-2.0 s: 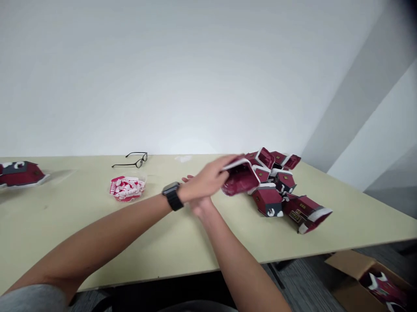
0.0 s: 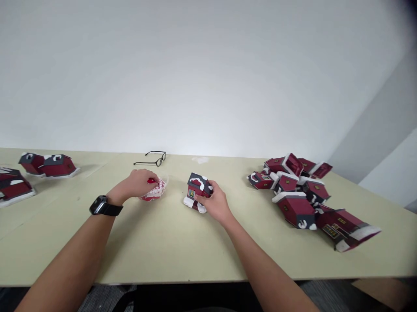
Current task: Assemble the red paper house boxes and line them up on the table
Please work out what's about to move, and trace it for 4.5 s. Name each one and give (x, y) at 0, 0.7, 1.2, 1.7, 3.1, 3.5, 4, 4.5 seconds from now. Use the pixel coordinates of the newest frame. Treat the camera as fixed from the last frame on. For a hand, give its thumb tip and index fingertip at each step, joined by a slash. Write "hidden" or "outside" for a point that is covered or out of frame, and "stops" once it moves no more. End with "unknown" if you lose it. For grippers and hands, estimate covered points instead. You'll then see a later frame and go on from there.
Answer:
red paper house box: (197, 192) (197, 190) (194, 192) (191, 191) (193, 195) (194, 211) (149, 220) (51, 214)
red and white striped awning piece: (152, 181) (185, 186) (194, 187) (189, 185) (189, 196) (183, 212) hidden hidden
left hand: (154, 184)/(157, 185) (183, 184)/(188, 183) (188, 188)/(194, 188) (187, 184)/(188, 175) (193, 196)/(192, 181) (188, 214)/(193, 196) (140, 213)/(143, 187) (59, 208)/(61, 189)
right hand: (195, 196)/(203, 183) (192, 191)/(197, 185) (188, 194)/(192, 190) (189, 193)/(193, 186) (190, 201)/(195, 184) (200, 183)/(204, 173) (200, 183)/(199, 179) (198, 186)/(198, 183)

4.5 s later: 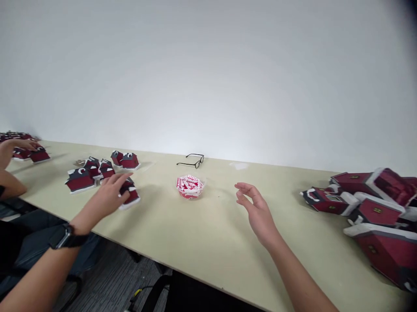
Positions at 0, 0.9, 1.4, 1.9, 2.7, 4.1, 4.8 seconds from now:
red paper house box: (128, 192) (102, 173) stops
red paper house box: (371, 184) (371, 184) (397, 184) (382, 162) (241, 199) (238, 195) (237, 193)
left hand: (131, 189)/(133, 176) (206, 164)/(215, 157) (392, 193)/(413, 187) (362, 166)/(363, 164) (193, 170)/(192, 170) (229, 193)/(227, 192) (229, 191)/(228, 195)

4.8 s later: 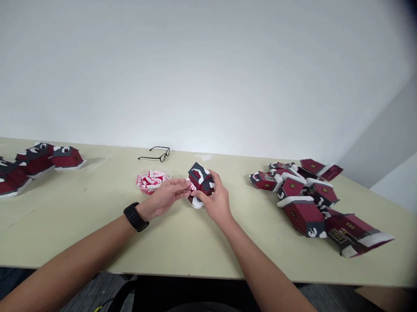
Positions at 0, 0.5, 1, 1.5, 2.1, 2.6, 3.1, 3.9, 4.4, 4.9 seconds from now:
red paper house box: (200, 184) (194, 180) (198, 190) (199, 191) (200, 212) (54, 190) (12, 182) (11, 189) stops
red paper house box: (281, 169) (281, 169) (281, 169) (281, 169) (281, 169) (281, 169) (281, 169) (292, 175) (279, 170) (265, 165)
red and white striped awning piece: (192, 185) (186, 182) (193, 188) (195, 190) (194, 214) (46, 193) (30, 192) (0, 189) stops
left hand: (193, 183)/(192, 188) (188, 181)/(183, 187) (195, 186)/(194, 180) (198, 191)/(194, 179) (196, 220)/(192, 199) (50, 192)/(28, 193) (54, 176)/(48, 180) (164, 170)/(163, 174) (160, 175)/(160, 175) (161, 178)/(160, 178)
right hand: (191, 190)/(204, 172) (187, 186)/(195, 167) (194, 191)/(195, 178) (196, 193)/(196, 179) (208, 175)/(207, 170) (208, 175)/(205, 174) (203, 181)/(201, 178) (275, 170)/(277, 162) unknown

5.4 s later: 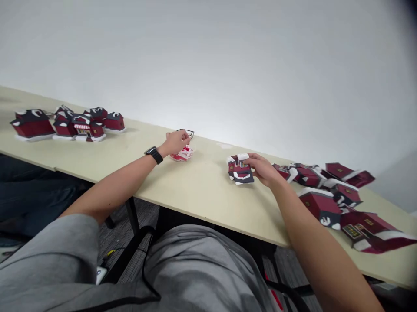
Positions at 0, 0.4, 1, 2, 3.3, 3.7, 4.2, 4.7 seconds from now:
red paper house box: (240, 169) (239, 167) (241, 169) (240, 172) (229, 166) (222, 168) stops
red and white striped awning piece: hidden (185, 134) (191, 140) (211, 168) (214, 164) (221, 163) stops
left hand: (190, 139)/(188, 141) (185, 131)/(186, 135) (193, 140)/(194, 145) (216, 172)/(212, 172) (214, 165)/(215, 166) (215, 164)/(223, 162) (213, 162)/(225, 159) (216, 164)/(224, 163)
right hand: (242, 163)/(242, 158) (242, 162)/(243, 158) (241, 163)/(241, 159) (237, 176)/(235, 158) (227, 168)/(231, 160) (221, 169)/(219, 164) stops

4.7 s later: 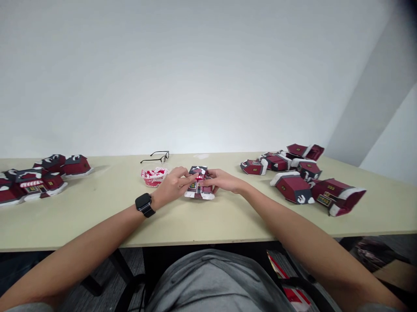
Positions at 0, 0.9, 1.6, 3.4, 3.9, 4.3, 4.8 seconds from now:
red paper house box: (200, 182) (200, 184) (198, 189) (74, 171) stops
red paper house box: (253, 166) (253, 166) (253, 166) (250, 167) (232, 166) (230, 169) (227, 172)
red and white striped awning piece: (199, 178) (198, 179) (196, 187) hidden hidden hidden hidden
left hand: (193, 181)/(200, 177) (194, 181)/(196, 162) (198, 192)/(197, 176) unknown
right hand: (198, 184)/(195, 179) (198, 186)/(194, 176) (198, 194)/(196, 180) (247, 166)/(246, 164) (238, 157)/(239, 156) unknown

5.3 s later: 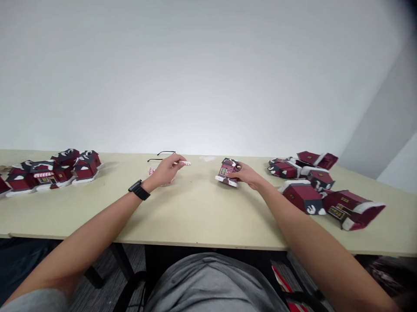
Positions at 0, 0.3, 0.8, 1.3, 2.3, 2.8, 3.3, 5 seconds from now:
red paper house box: (229, 172) (213, 180) (211, 183) (211, 182) (202, 192) (134, 178) (113, 164) (108, 163)
red paper house box: (303, 197) (303, 197) (303, 197) (303, 197) (303, 197) (303, 197) (303, 197) (251, 177)
red and white striped awning piece: (185, 162) (204, 175) (209, 181) (209, 178) (197, 191) (128, 178) hidden hidden
left hand: (187, 163)/(186, 167) (203, 176)/(205, 174) (204, 184)/(206, 182) (202, 181)/(206, 182) (201, 196)/(199, 178) (129, 174)/(132, 162) (121, 167)/(118, 166) unknown
right hand: (225, 175)/(228, 165) (211, 184)/(211, 171) (208, 188)/(204, 174) (207, 186)/(206, 175) (206, 184)/(204, 170) (207, 186)/(206, 170) (207, 185)/(206, 170) (242, 181)/(244, 165)

